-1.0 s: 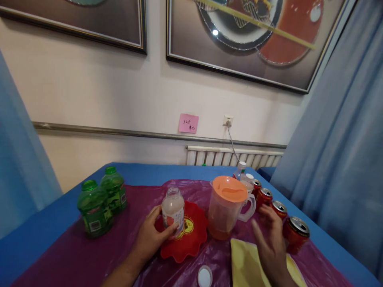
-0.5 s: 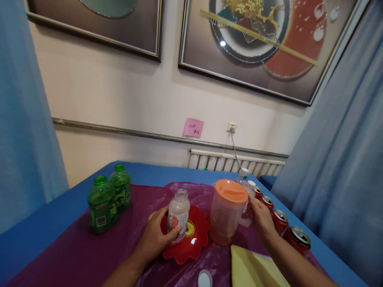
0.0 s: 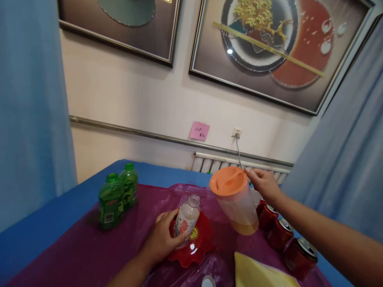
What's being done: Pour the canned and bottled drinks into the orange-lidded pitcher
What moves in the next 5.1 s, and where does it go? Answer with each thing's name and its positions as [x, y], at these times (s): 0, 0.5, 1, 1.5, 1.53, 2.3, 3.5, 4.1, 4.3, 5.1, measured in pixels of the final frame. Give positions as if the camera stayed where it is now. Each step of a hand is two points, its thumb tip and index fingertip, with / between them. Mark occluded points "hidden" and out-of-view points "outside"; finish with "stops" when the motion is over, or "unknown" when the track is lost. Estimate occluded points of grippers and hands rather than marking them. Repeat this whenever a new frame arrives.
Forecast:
orange-lidded pitcher: [235, 201] [228, 193] stops
left hand: [185, 233]/[182, 212] [186, 235]/[183, 213] [187, 236]/[185, 216] [187, 237]/[186, 216] [187, 237]/[186, 216] [186, 239]/[186, 217] stops
right hand: [244, 170]/[256, 182] [227, 165]/[243, 172] [223, 167]/[239, 171] [223, 168]/[239, 172] stops

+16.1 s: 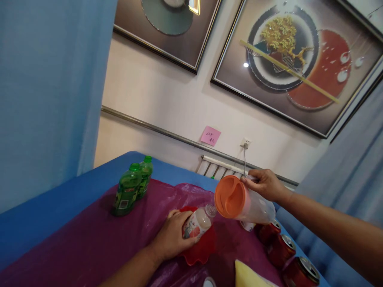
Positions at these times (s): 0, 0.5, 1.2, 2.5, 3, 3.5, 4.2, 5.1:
orange-lidded pitcher: [244, 203] [243, 202] [243, 202] [241, 203] [236, 201] [228, 201] [233, 197] [233, 197]
white bottle cap: [209, 282] [209, 282] [209, 282] [209, 282] [209, 282] [209, 282] [210, 283] [214, 200]
left hand: [196, 240]/[196, 218] [196, 240]/[197, 218] [196, 240]/[196, 218] [196, 240]/[196, 219] [196, 230]/[195, 210] [196, 227]/[194, 210] [199, 233]/[198, 210] [196, 234]/[197, 212]
right hand: [241, 180]/[258, 185] [241, 180]/[258, 185] [241, 180]/[258, 185] [239, 181]/[258, 186] [254, 177]/[258, 191] [248, 193]/[245, 206] [215, 277]/[215, 264] [216, 198]/[219, 199]

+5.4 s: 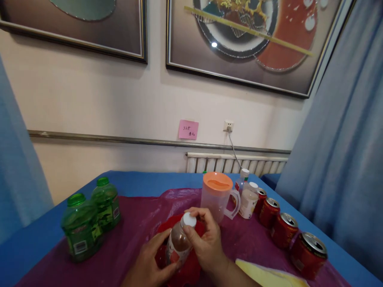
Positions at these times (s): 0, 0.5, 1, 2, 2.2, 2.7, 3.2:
clear bottle with white and pink label: [179, 243] [181, 247] [180, 245] [181, 243] [180, 243] [181, 241] [186, 239]
white bottle cap: [190, 219] [194, 227] [192, 227] [191, 225] [190, 225] [188, 220] [194, 212]
right hand: [186, 228]/[191, 218] [178, 238]/[188, 208] [188, 235]/[191, 218] [187, 243]/[196, 216] [194, 238]/[193, 215] [186, 243]/[195, 210] [182, 243]/[188, 220]

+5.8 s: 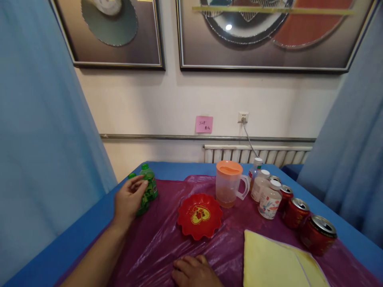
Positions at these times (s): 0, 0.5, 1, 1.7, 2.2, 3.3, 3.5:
orange-lidded pitcher: [228, 184] [228, 184] [228, 184] [228, 184] [230, 175] [228, 169] [228, 169]
green plastic bottle: [138, 196] [145, 189] [153, 181] [197, 195] [197, 197] [200, 200] [200, 200]

